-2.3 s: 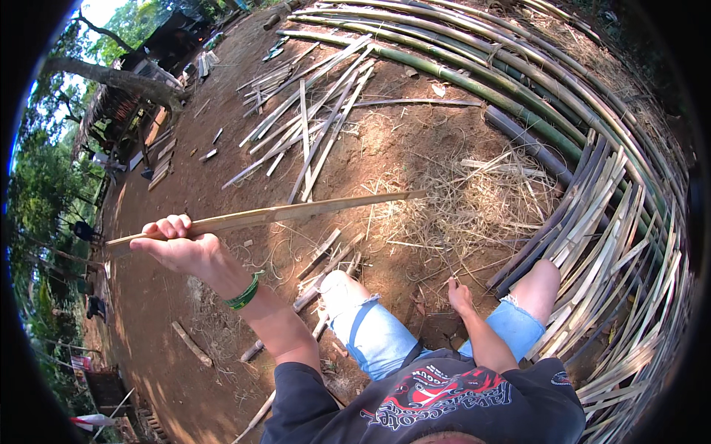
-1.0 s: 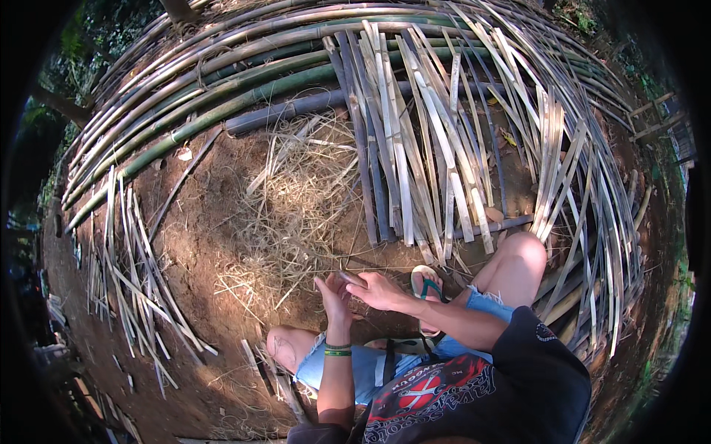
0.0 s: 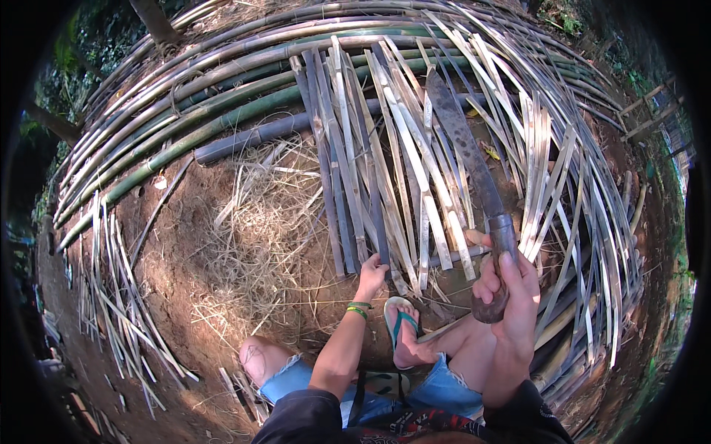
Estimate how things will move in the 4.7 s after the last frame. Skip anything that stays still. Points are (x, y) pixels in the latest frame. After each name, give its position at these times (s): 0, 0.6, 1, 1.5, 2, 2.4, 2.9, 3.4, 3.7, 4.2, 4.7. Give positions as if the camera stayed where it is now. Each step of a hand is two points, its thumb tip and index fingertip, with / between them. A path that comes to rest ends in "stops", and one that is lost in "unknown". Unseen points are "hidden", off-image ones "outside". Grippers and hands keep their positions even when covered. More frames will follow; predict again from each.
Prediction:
machete with dark blade: (478, 178) (485, 181) (482, 176) (367, 127) (211, 205) (199, 294) (151, 303) (123, 390) (138, 416) (136, 409) (128, 401)
dark-skinned split bamboo strip: (367, 161) (370, 167) (367, 159) (217, 205) (179, 349) (115, 416) (107, 400) (105, 385) (111, 391) (109, 381) (79, 399)
left hand: (384, 265)/(387, 256) (377, 253)/(384, 256) (372, 255)/(373, 270) (286, 349)/(296, 359) (280, 399)/(291, 402) outside/(207, 409) (165, 432)/(150, 430) (173, 413)/(169, 425) (168, 410)/(174, 427) (178, 402)/(175, 418) unknown
right hand: (505, 254)/(487, 239) (512, 256)/(491, 241) (503, 253)/(482, 241) (383, 212)/(373, 200) (273, 270)/(272, 262) (271, 327)/(278, 331) (268, 397)/(270, 378) outside/(258, 406) outside/(269, 413) outside/(271, 402) outside/(288, 396)

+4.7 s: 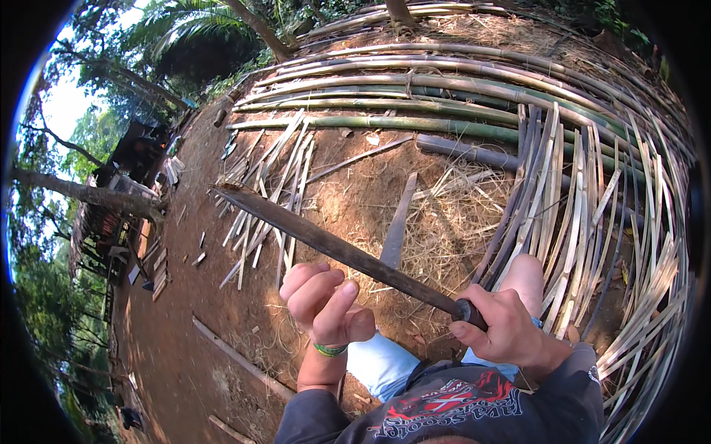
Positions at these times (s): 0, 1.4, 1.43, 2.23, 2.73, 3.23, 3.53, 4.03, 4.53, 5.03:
machete with dark blade: (350, 256) (432, 216) (431, 214) (386, 220) (415, 209) (315, 242) (313, 248) (384, 224) (403, 234) (350, 290)
dark-skinned split bamboo strip: (397, 230) (396, 223) (395, 225) (372, 234) (362, 231) (358, 246) (362, 245) (361, 244) (349, 240) (365, 273)
left hand: (366, 302)/(351, 284) (359, 280)/(359, 277) (361, 281)/(360, 279) (323, 289)/(319, 286) (307, 285)/(300, 278) (320, 287)/(314, 277) (323, 286)/(317, 278) (308, 300)/(305, 293) (286, 296)/(284, 283) (276, 395)/(294, 370)
right hand: (447, 330)/(464, 309) (442, 236)/(454, 247) (442, 233)/(454, 245) (420, 256)/(432, 263) (436, 240)/(442, 256) (397, 331)/(413, 321) (398, 332)/(400, 320) (410, 261)/(420, 270) (422, 262)/(428, 272) (403, 322)/(411, 324)

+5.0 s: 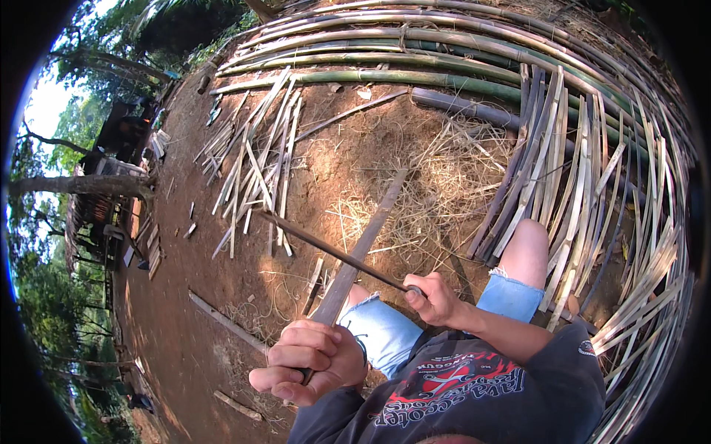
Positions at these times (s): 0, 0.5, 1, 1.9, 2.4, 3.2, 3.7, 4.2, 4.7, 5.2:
machete with dark blade: (344, 258) (383, 200) (413, 198) (350, 233) (362, 230) (403, 214) (376, 218) (401, 206) (413, 195) (310, 165)
dark-skinned split bamboo strip: (363, 244) (365, 227) (366, 223) (349, 243) (346, 244) (360, 241) (356, 236) (351, 234) (304, 195) (313, 164)
left hand: (269, 399)/(287, 367) (266, 392)/(297, 370) (262, 384)/(290, 362) (238, 432)/(254, 406) (228, 433)/(250, 407) (250, 440)/(275, 412) (234, 427)/(265, 401) (211, 422)/(234, 393) (124, 225)/(164, 221) (128, 167)/(190, 160)
right hand: (405, 292)/(413, 293) (413, 244)/(420, 258) (430, 222)/(440, 242) (400, 271)/(410, 285) (402, 269)/(411, 280) (424, 240)/(433, 258) (413, 250)/(422, 266) (417, 228)/(423, 245) (427, 219)/(428, 245) (362, 229)/(365, 248)

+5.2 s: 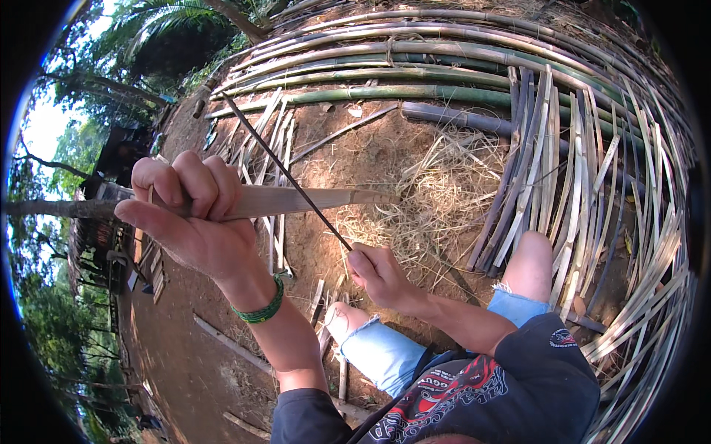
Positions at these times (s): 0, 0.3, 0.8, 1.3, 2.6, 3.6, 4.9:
machete with dark blade: (300, 191) (353, 196) (334, 210) (363, 208) (408, 210) (389, 198) (262, 221)
dark-skinned split bamboo strip: (291, 200) (297, 209) (302, 212) (309, 215) (340, 212) (278, 193) (322, 265)
left hand: (115, 214)/(174, 201) (118, 269)/(173, 242) (125, 296)/(176, 274) (138, 312)/(169, 292) (172, 334)/(183, 322) (111, 199)/(149, 170) (314, 295)/(288, 282)
right hand: (355, 252)/(360, 271) (378, 248)/(387, 271) (372, 258)/(378, 282) (394, 244)/(402, 265) (421, 229)/(425, 251) (406, 229)/(405, 252) (397, 333)/(415, 335)

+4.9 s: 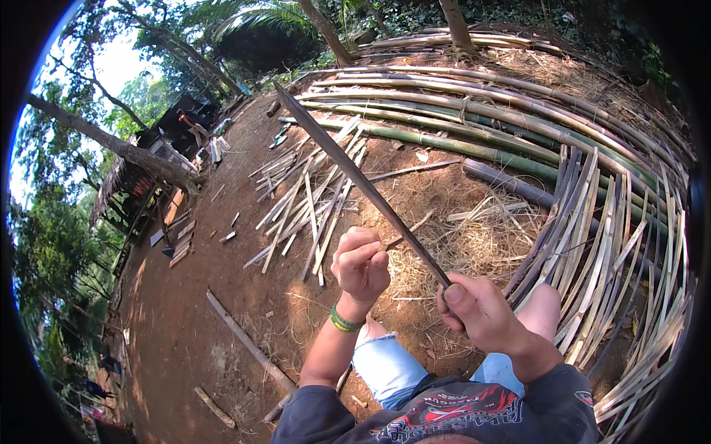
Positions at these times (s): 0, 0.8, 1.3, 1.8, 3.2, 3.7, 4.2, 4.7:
machete with dark blade: (372, 194) (361, 255) (376, 259) (388, 260) (378, 251) (401, 223) (349, 238) (435, 238)
dark-skinned split bamboo strip: (402, 238) (423, 243) (430, 242) (425, 242) (410, 250) (406, 239) (388, 238) (385, 228)
left hand: (390, 258)/(372, 245) (414, 281)/(397, 276) (344, 332)/(303, 263) (418, 262)/(412, 181) (369, 277)/(324, 181) (375, 266)/(366, 263) (341, 261)/(336, 258) (333, 243)/(326, 241)
right hand: (445, 292)/(449, 313) (442, 327)/(462, 321) (454, 318)/(474, 317) (458, 315)/(473, 314) (443, 297)/(468, 304) (437, 255)/(449, 272) (401, 280)/(416, 297) (444, 257)/(449, 278)

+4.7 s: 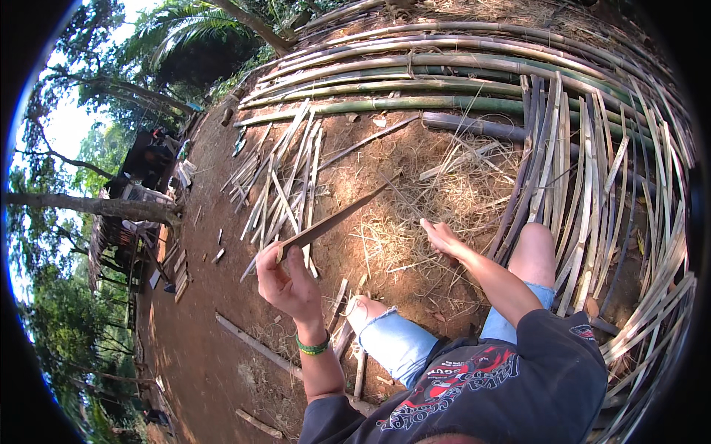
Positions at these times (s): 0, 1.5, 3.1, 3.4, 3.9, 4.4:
machete with dark blade: (409, 204) (312, 278) (400, 226) (406, 230) (420, 230) (313, 257)
dark-skinned split bamboo strip: (339, 218) (355, 255) (325, 247) (317, 256) (306, 247) (311, 256)
left hand: (291, 249)/(283, 249) (256, 376)/(249, 329) (189, 312)/(197, 282) (178, 310)/(188, 285) (173, 280)/(184, 256) (178, 334)/(218, 297)
right hand: (423, 221)/(434, 241) (388, 296)/(400, 308) (419, 247)/(434, 265) (423, 245)/(437, 261) (438, 247)/(448, 267) (368, 292)/(378, 304)

